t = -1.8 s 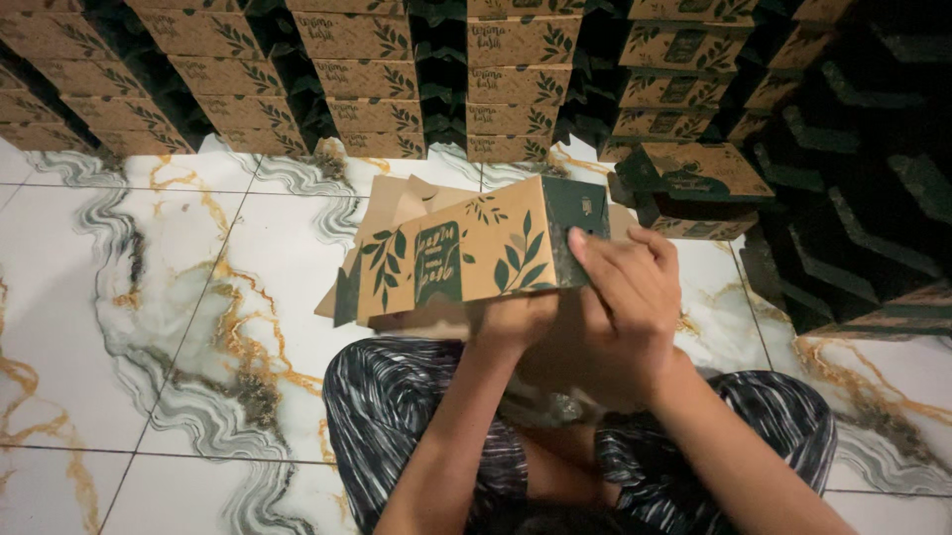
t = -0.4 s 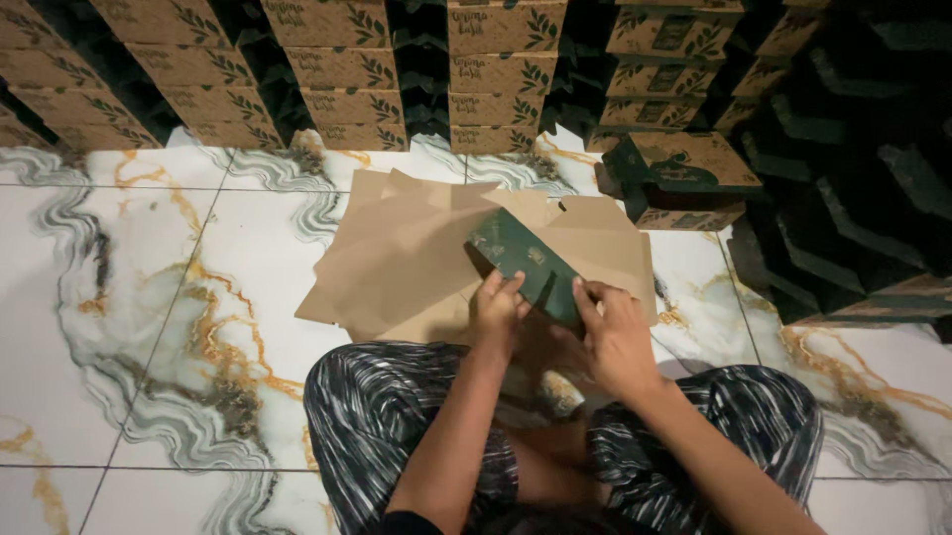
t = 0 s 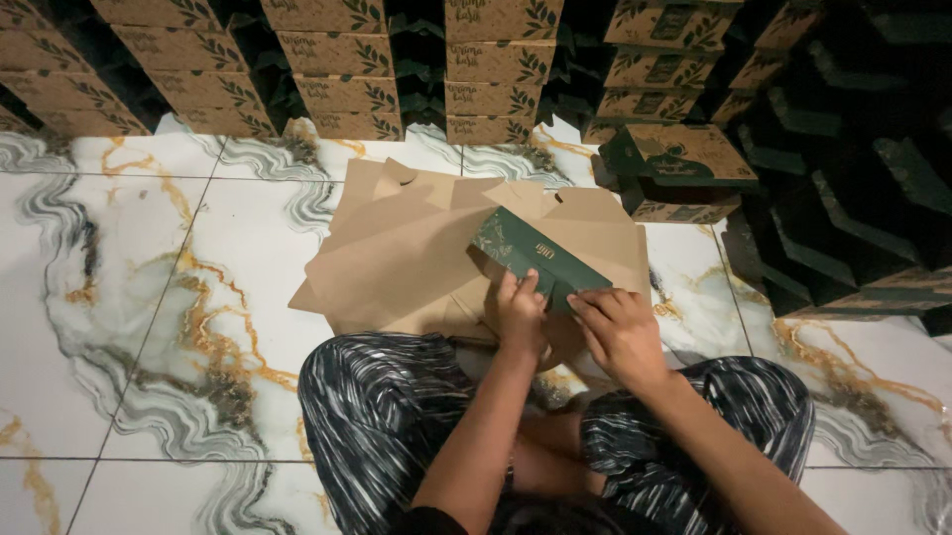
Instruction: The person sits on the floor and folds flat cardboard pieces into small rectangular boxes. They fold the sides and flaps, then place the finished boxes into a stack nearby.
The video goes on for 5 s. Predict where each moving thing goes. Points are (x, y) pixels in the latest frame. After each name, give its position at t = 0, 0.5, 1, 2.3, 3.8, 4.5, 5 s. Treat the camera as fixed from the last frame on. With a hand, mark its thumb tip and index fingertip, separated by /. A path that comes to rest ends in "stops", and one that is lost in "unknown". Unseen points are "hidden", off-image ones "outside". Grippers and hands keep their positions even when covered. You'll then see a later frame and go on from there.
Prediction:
brown and green printed cardboard box: (483, 278) (487, 278) (478, 276) (506, 303) (546, 294) (551, 234) (689, 149)
left hand: (533, 273)/(533, 270) (543, 286)/(544, 270) (554, 284)/(558, 275) (531, 334)/(539, 324) (527, 344)/(508, 295) (511, 305)/(495, 244) (621, 283)/(611, 225)
right hand: (584, 323)/(573, 296) (581, 322)/(575, 298) (525, 258)/(539, 200) (562, 278)/(564, 251) (644, 285)/(658, 276) (604, 273)/(606, 253) (721, 177)/(768, 148)

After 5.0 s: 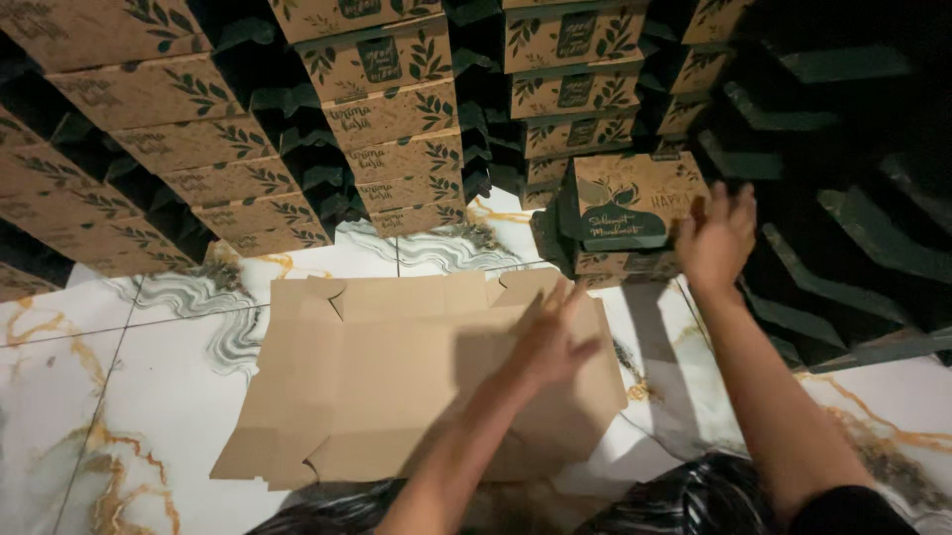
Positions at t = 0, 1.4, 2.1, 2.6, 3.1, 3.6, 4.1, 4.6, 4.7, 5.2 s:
brown and green printed cardboard box: (439, 379) (440, 378) (452, 372) (447, 379) (454, 407) (440, 419) (412, 464) (432, 444) (423, 426) (417, 432)
left hand: (598, 343)/(575, 281) (528, 446)/(511, 413) (537, 448)/(526, 423) (546, 429)/(523, 402) (426, 314)/(428, 333) (429, 357)/(425, 372) (524, 353)/(544, 365) (545, 349)/(549, 340) (543, 339)/(538, 327) (509, 329)/(503, 317)
right hand: (679, 209)/(719, 173) (717, 255)/(692, 225) (619, 291)/(627, 291) (569, 294)/(564, 263) (634, 442)/(630, 428) (586, 353)/(603, 309) (616, 411)/(587, 383) (554, 385)/(545, 358) (518, 409)/(504, 372) (530, 335)/(524, 318)

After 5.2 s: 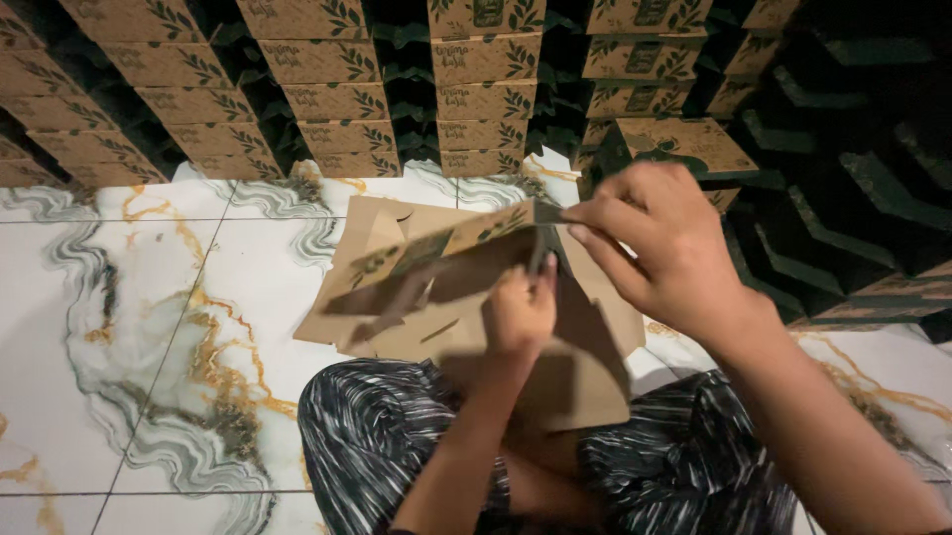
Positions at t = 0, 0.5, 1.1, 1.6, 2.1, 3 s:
brown and green printed cardboard box: (491, 290) (494, 283) (492, 250) (485, 288) (477, 286) (493, 309)
left hand: (546, 272)/(541, 262) (547, 268)/(553, 268) (557, 222)/(561, 204) (526, 356)/(528, 350) (577, 239)/(560, 257) (564, 299)/(565, 308)
right hand: (583, 241)/(582, 224) (568, 275)/(570, 258) (621, 244)/(631, 207) (527, 323)/(538, 270) (576, 346)/(568, 318) (594, 323)/(592, 313)

